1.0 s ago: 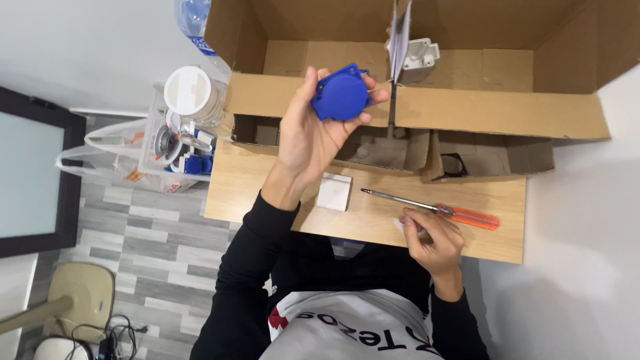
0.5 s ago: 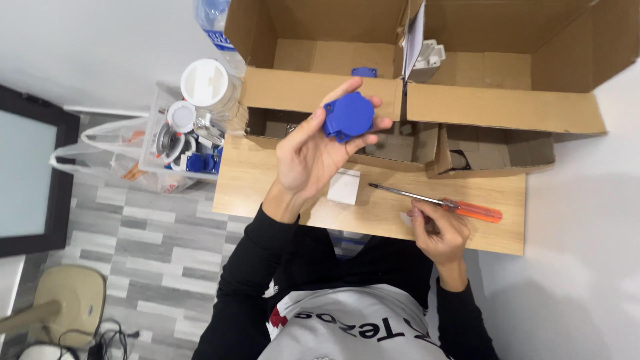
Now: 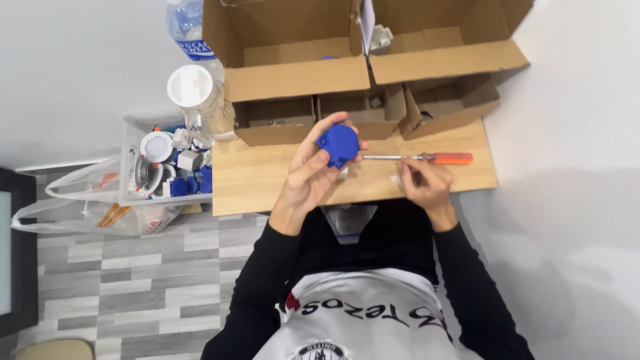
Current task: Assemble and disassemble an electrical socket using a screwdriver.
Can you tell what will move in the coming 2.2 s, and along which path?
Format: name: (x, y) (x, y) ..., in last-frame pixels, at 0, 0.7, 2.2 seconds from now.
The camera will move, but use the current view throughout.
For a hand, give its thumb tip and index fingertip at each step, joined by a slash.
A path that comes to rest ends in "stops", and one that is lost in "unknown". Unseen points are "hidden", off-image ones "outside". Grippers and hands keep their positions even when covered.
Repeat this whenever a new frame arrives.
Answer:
blue round socket cover: (339, 145) (347, 180) (365, 176)
left hand: (325, 152)/(344, 114) (344, 192)/(350, 160) (377, 201)/(364, 153)
right hand: (405, 164)/(402, 160) (397, 153)/(393, 152) (386, 171)/(375, 149)

